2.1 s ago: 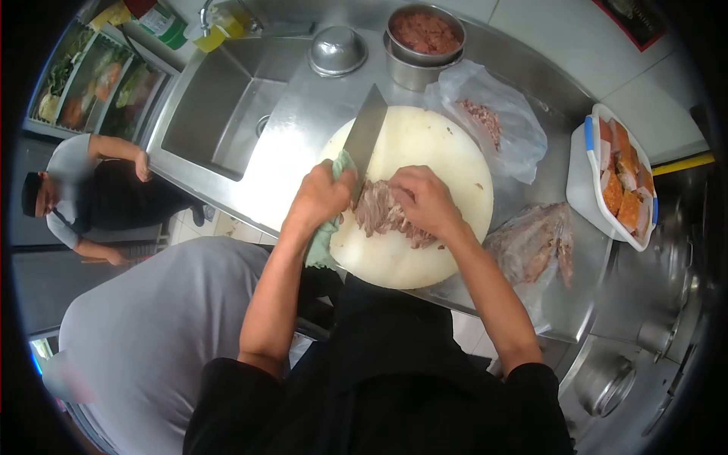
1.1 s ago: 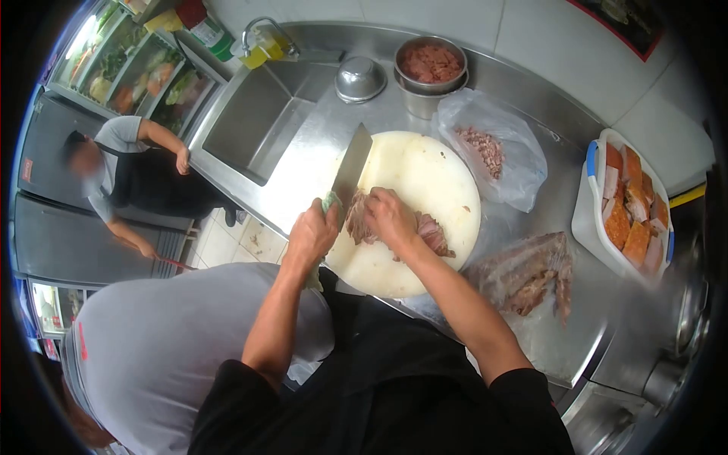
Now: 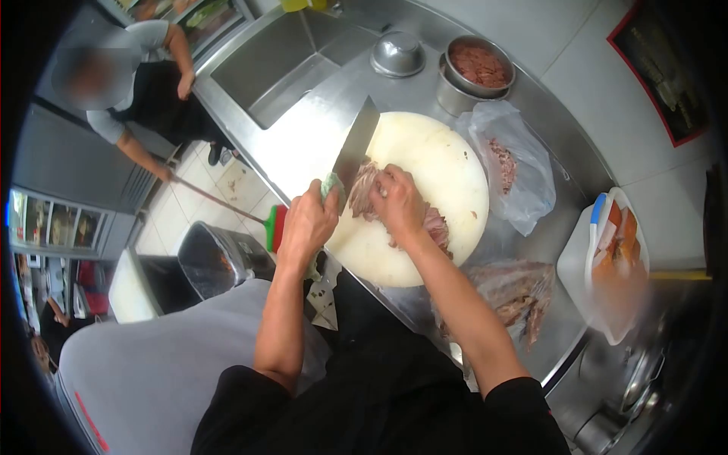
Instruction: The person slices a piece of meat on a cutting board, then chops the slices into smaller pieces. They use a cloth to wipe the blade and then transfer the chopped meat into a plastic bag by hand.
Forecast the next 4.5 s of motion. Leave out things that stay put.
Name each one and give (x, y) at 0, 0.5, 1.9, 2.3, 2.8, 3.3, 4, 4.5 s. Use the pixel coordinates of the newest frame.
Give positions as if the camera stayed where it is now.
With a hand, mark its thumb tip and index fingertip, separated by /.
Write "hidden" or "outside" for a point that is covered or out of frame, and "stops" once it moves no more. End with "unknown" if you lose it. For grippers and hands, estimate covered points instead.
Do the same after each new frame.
steel cleaver: (355, 142) (346, 173) (357, 144) (359, 147) (364, 160) (380, 142) (394, 126) (396, 129)
green cloth: (330, 191) (318, 218) (319, 184) (321, 188) (325, 193) (339, 175) (361, 155) (364, 166)
left hand: (334, 185)/(322, 193) (325, 217)/(311, 223) (325, 182)/(313, 187) (326, 187)/(314, 190) (330, 195)/(317, 192) (347, 172)/(330, 174) (369, 154)/(357, 156) (372, 164)/(360, 167)
right hand: (375, 188)/(377, 178) (370, 186)/(377, 177) (397, 171)/(401, 158) (376, 172)/(368, 163) (382, 173)/(378, 165) (377, 192)/(378, 177) stops

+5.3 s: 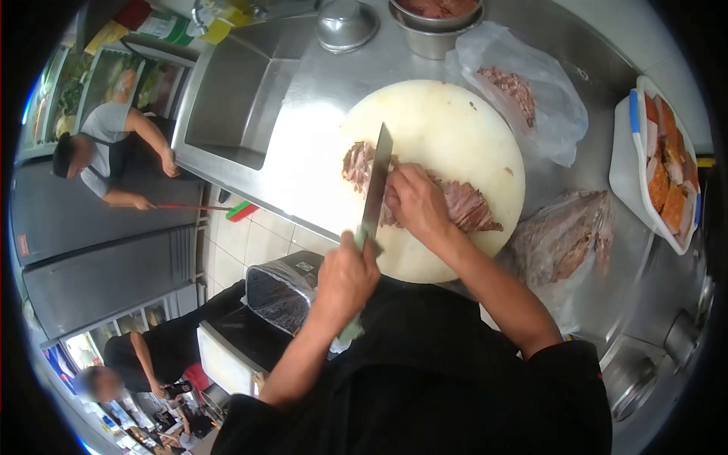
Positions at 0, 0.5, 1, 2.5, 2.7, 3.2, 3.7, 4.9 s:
steel cleaver: (377, 182) (379, 170) (385, 137) (402, 110) (393, 163) (400, 142) (407, 120) (367, 130)
green cloth: (361, 245) (360, 235) (368, 197) (389, 165) (376, 226) (381, 204) (391, 175) (359, 205)
left hand: (372, 235)/(358, 240) (369, 228)/(356, 231) (377, 193)/(362, 200) (395, 162)/(382, 162) (379, 224)/(368, 229) (391, 200)/(375, 208) (400, 170)/(387, 181) (360, 191)/(357, 188)
right hand: (392, 193)/(392, 180) (406, 188)/(397, 177) (402, 188)/(399, 180) (416, 181)/(409, 177) (413, 181)/(409, 179) (414, 184)/(415, 181) (424, 187)/(419, 185) (414, 164)/(408, 152)

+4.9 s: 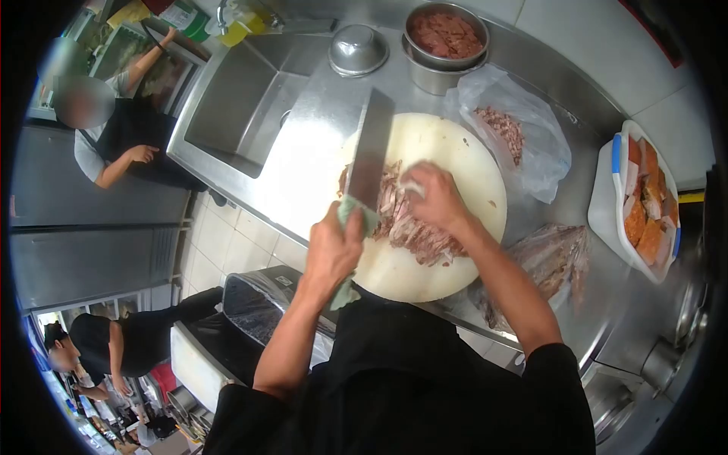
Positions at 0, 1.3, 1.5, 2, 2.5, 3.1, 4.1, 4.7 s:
steel cleaver: (370, 154) (373, 209) (398, 199) (409, 187) (396, 209) (407, 180) (398, 223) (404, 216)
green cloth: (354, 222) (345, 267) (371, 251) (382, 240) (370, 260) (384, 237) (375, 278) (382, 272)
left hand: (357, 209)/(354, 206) (350, 267)/(338, 267) (375, 255)/(361, 254) (389, 239)/(375, 237) (379, 262)/(366, 261) (393, 234)/(381, 234) (383, 272)/(368, 271) (391, 268)/(377, 272)
right hand: (407, 190)/(403, 178) (412, 225)/(412, 217) (415, 220)/(414, 215) (413, 226)/(411, 218) (409, 223)/(410, 218) (407, 226)/(407, 221) (417, 222)/(415, 216) (418, 228)/(415, 222)

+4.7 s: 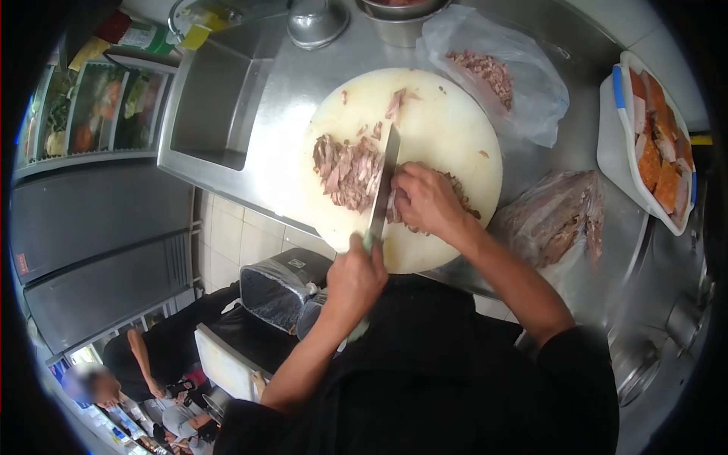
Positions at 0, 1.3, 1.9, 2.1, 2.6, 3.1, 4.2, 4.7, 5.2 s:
steel cleaver: (384, 182) (322, 205) (376, 202) (381, 199) (384, 192) (388, 186) (394, 153) (399, 117) (402, 117)
green cloth: (370, 246) (316, 273) (356, 263) (361, 263) (364, 253) (370, 246) (375, 213) (383, 175) (387, 176)
left hand: (378, 241)/(365, 247) (316, 262)/(315, 268) (360, 265)/(348, 265) (368, 261)/(354, 260) (370, 248)/(356, 251) (372, 245)/(362, 250) (382, 211)/(368, 222) (388, 167)/(373, 178) (392, 172)/(379, 179)
right hand: (402, 193)/(399, 187) (415, 189)/(411, 173) (407, 195)/(406, 175) (405, 193)/(405, 177) (405, 192)/(407, 183) (404, 196)/(407, 183) (420, 194)/(414, 179) stops

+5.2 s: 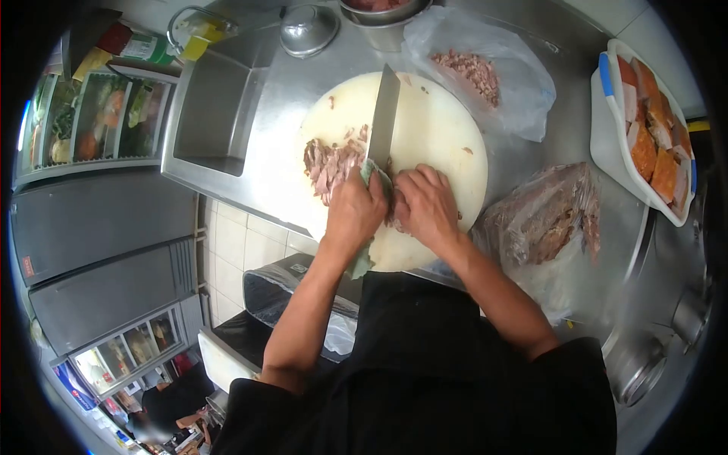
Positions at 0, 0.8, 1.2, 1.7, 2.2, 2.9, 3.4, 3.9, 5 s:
steel cleaver: (383, 118) (380, 195) (387, 119) (388, 166) (392, 128) (386, 171) (384, 147) (385, 170) (389, 176)
green cloth: (371, 176) (367, 262) (374, 177) (375, 231) (379, 190) (368, 234) (368, 210) (372, 235) (377, 238)
pile of sliced cooked meat: (378, 185) (372, 185) (369, 185) (373, 181) (372, 183) (368, 183) stops
left hand: (375, 171)/(364, 179) (370, 255)/(360, 263) (376, 167)/(367, 174) (384, 230)/(370, 229) (385, 184)/(375, 190) (374, 230)/(362, 232) (371, 206)/(360, 215) (379, 231)/(367, 235) (381, 234)/(373, 235)

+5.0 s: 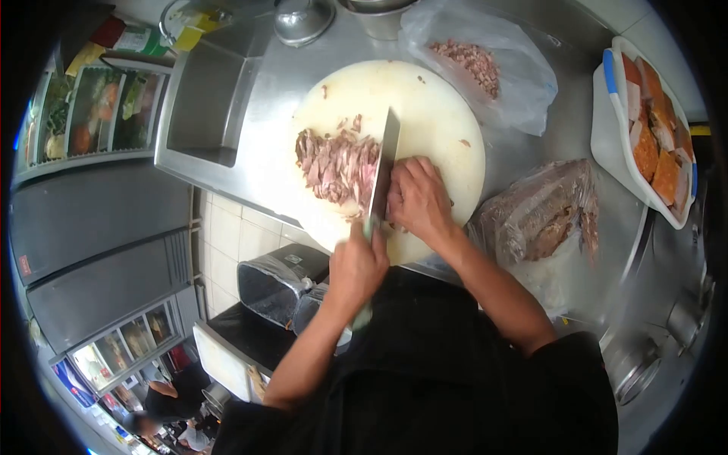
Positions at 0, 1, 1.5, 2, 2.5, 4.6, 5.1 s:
steel cleaver: (383, 167) (386, 102) (392, 102) (388, 116) (320, 170) hidden hidden
green cloth: (370, 231) (373, 158) (381, 162) (382, 183) (331, 207) hidden hidden
pile of sliced cooked meat: (358, 174) (353, 175) (353, 171) (347, 169) (314, 182) stops
left hand: (374, 228)/(366, 228) (381, 156)/(368, 166) (386, 165)/(375, 169) (389, 181)/(378, 182) (336, 226)/(326, 209) unknown
right hand: (398, 186)/(397, 175) (404, 183)/(401, 172) (403, 184)/(401, 174) (402, 185)/(403, 175) (404, 170)/(411, 158) unknown

